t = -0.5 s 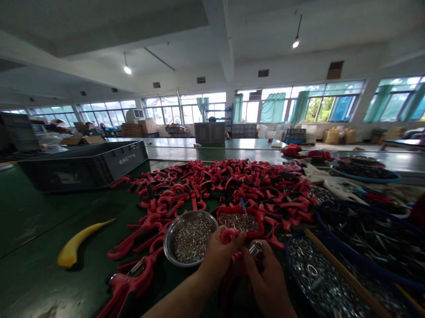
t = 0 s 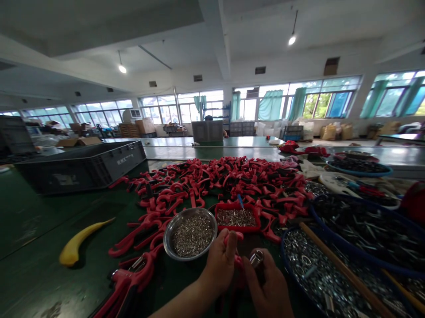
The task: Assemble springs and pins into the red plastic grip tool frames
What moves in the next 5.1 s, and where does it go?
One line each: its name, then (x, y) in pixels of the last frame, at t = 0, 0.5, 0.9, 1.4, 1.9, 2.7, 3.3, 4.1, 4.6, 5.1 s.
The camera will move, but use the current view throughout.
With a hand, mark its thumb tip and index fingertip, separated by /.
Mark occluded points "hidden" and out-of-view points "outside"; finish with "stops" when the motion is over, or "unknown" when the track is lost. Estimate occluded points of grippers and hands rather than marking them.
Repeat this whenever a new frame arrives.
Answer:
red curved grip frame with spring: (242, 267) (243, 275) (237, 276) (237, 282) (236, 287) (247, 267) (241, 264) stops
red and black grip handle: (232, 240) (236, 269) (234, 268) (235, 271) (231, 277) (210, 262) (224, 257) stops
left hand: (234, 232)/(241, 241) (242, 254)/(241, 274) (236, 252)/(236, 271) (234, 257)/(235, 274) (237, 260)/(236, 281) (259, 309)/(240, 244) (227, 217)/(225, 213) (230, 220)/(228, 215) (231, 218)/(230, 214) (231, 222)/(231, 220)
right hand: (246, 260)/(248, 266) (239, 277)/(233, 274) (239, 278)/(234, 270) (237, 283)/(229, 282) (233, 289)/(225, 283) (248, 220)/(248, 223) (240, 217)/(240, 213) (241, 214)/(242, 215) (265, 259)/(262, 261) (261, 256)/(254, 260)

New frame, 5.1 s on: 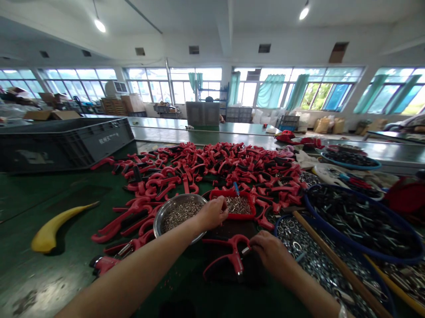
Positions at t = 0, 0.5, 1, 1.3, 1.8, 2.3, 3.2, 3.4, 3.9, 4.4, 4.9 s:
red curved grip frame with spring: (235, 250) (236, 250) (239, 247) (240, 248) (237, 249) (244, 254) (241, 264) stops
red and black grip handle: (218, 243) hidden hidden hidden hidden hidden (230, 246) (231, 248) (230, 246) stops
blue-handled pick tool: (236, 189) (236, 189) (236, 189) (236, 189) (236, 189) (236, 189) (236, 189) (236, 190) (255, 216) (262, 239) (261, 238)
left hand: (227, 210)/(228, 208) (233, 240)/(231, 239) (235, 242)/(238, 236) (239, 249)/(237, 244) (241, 297)/(237, 247) (240, 264)/(237, 254) (236, 253)/(231, 233) (233, 253)/(231, 235) (230, 253)/(224, 231) (230, 253)/(224, 231) (227, 249)/(224, 231)
right hand: (257, 244)/(249, 247) (250, 243)/(244, 240) (262, 259)/(249, 243) (264, 262)/(250, 244) (267, 265)/(250, 245) (262, 258)/(250, 250) (246, 208)/(246, 209) (233, 191)/(235, 187) (244, 220)/(246, 221) (249, 241)/(252, 239) (249, 237)/(253, 236)

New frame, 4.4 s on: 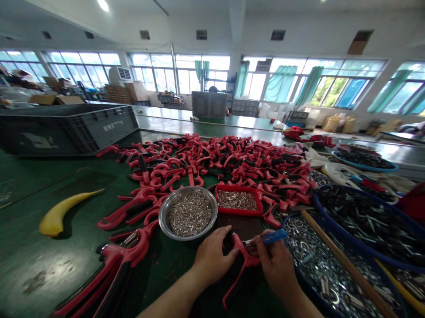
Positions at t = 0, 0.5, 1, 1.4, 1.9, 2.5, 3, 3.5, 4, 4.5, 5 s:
red and black grip handle: (236, 242) (235, 241) (235, 241) (235, 241) (227, 255) (227, 255) (227, 255) (227, 255) (229, 255) (237, 245) hidden
blue-handled pick tool: (271, 238) (271, 237) (273, 242) (277, 238) (254, 190) (236, 192) stops
left hand: (237, 249)/(230, 227) (234, 246)/(230, 227) (233, 246)/(229, 226) (233, 244)/(229, 226) (199, 222)/(198, 216) (193, 216)/(192, 216) (192, 216)/(193, 215) (198, 217)/(198, 220) (198, 212)/(198, 213) (239, 245)/(237, 247) (246, 239)/(240, 247)
right hand: (258, 239)/(260, 236) (257, 235)/(262, 234) (256, 242)/(261, 239) (263, 237)/(266, 236) (250, 193)/(256, 195) (197, 213)/(199, 207) (216, 214)/(215, 217) (262, 237)/(257, 238) (259, 238)/(253, 238) (259, 238)/(253, 235) (243, 241)/(241, 244)

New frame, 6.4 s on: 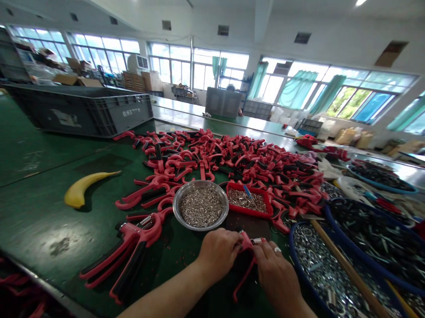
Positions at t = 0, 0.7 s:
left hand: (241, 244)/(244, 243) (251, 245)/(263, 233)
right hand: (265, 256)/(252, 247) (272, 275)/(256, 250)

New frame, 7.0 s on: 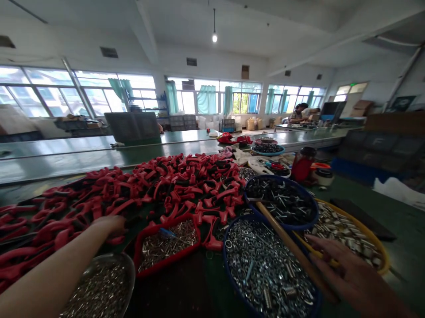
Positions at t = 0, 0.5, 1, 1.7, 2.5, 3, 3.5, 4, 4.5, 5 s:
red and black grip handle: (116, 238) (138, 272) outside (179, 316) (257, 243) (244, 234) outside outside outside outside
silver metal adjuster screw: hidden hidden hidden (261, 268) (283, 280) (287, 283) (231, 304) outside outside outside
right hand: (312, 256)/(303, 238) (294, 218)/(286, 213) (282, 264)/(272, 259) (260, 268)/(257, 271) (287, 281)/(278, 272) (290, 288)/(280, 274) (234, 307)/(233, 300) outside/(211, 314) outside outside

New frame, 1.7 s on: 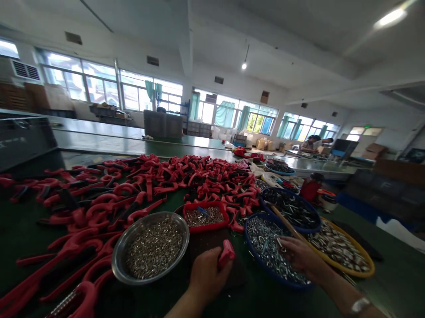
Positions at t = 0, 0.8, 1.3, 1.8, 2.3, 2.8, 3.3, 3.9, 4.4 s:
red and black grip handle: (225, 255) (273, 233) (265, 222) (244, 259) (238, 274) (228, 274) (229, 277) (230, 279) (226, 277)
silver metal adjuster screw: (280, 241) (294, 251) (297, 252) (264, 249) (258, 254) (247, 250) (235, 248) (239, 255) (225, 253)
left hand: (229, 258)/(223, 265) (273, 237)/(268, 232) (274, 232)/(270, 231) (256, 251)/(255, 254) (250, 259)/(249, 271) (225, 254)/(234, 263) (226, 252)/(236, 275) (226, 251)/(241, 272) (225, 254)/(236, 270)
right hand: (280, 240)/(276, 244) (298, 251)/(290, 247) (300, 252)/(292, 249) (268, 248)/(263, 250) (259, 253)/(254, 248) (251, 248)/(245, 245) (234, 248)/(232, 250) (250, 238)/(248, 240) (258, 237)/(257, 241)

